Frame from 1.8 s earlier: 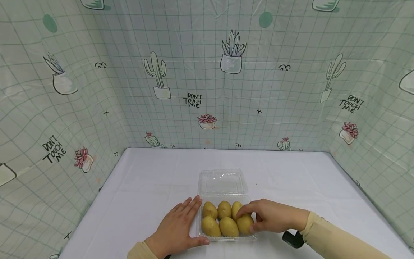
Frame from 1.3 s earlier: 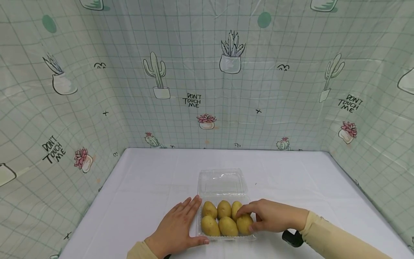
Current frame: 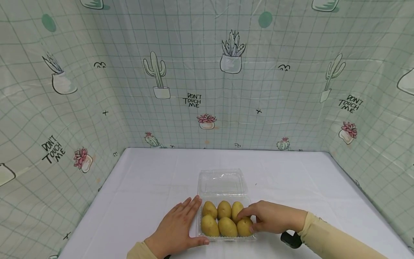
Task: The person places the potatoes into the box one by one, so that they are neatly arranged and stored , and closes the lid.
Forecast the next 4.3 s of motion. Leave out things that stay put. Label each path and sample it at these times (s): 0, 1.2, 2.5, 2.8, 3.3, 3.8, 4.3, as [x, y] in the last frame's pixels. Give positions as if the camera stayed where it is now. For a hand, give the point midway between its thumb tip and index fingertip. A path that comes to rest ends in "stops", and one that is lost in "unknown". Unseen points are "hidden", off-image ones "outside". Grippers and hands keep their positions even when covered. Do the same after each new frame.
right hand: [243, 224] [243, 226] [244, 219] [245, 211] [247, 201] [247, 198] [246, 195]

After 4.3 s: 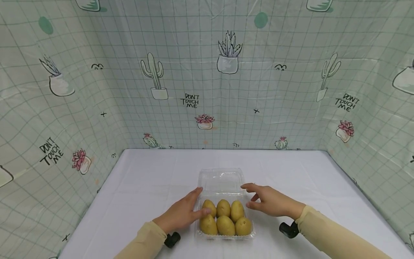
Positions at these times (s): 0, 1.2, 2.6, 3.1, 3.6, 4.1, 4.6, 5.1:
clear plastic box's hinged lid: [221, 181] [223, 174] [224, 178] [224, 182] [224, 187] [224, 199] [225, 208] [225, 213]
left hand: [207, 196] [207, 179] [207, 174] [207, 179] [206, 190] [204, 199] [204, 207] [204, 212]
right hand: [244, 194] [245, 180] [248, 175] [249, 181] [252, 193] [255, 205] [254, 214] [251, 214]

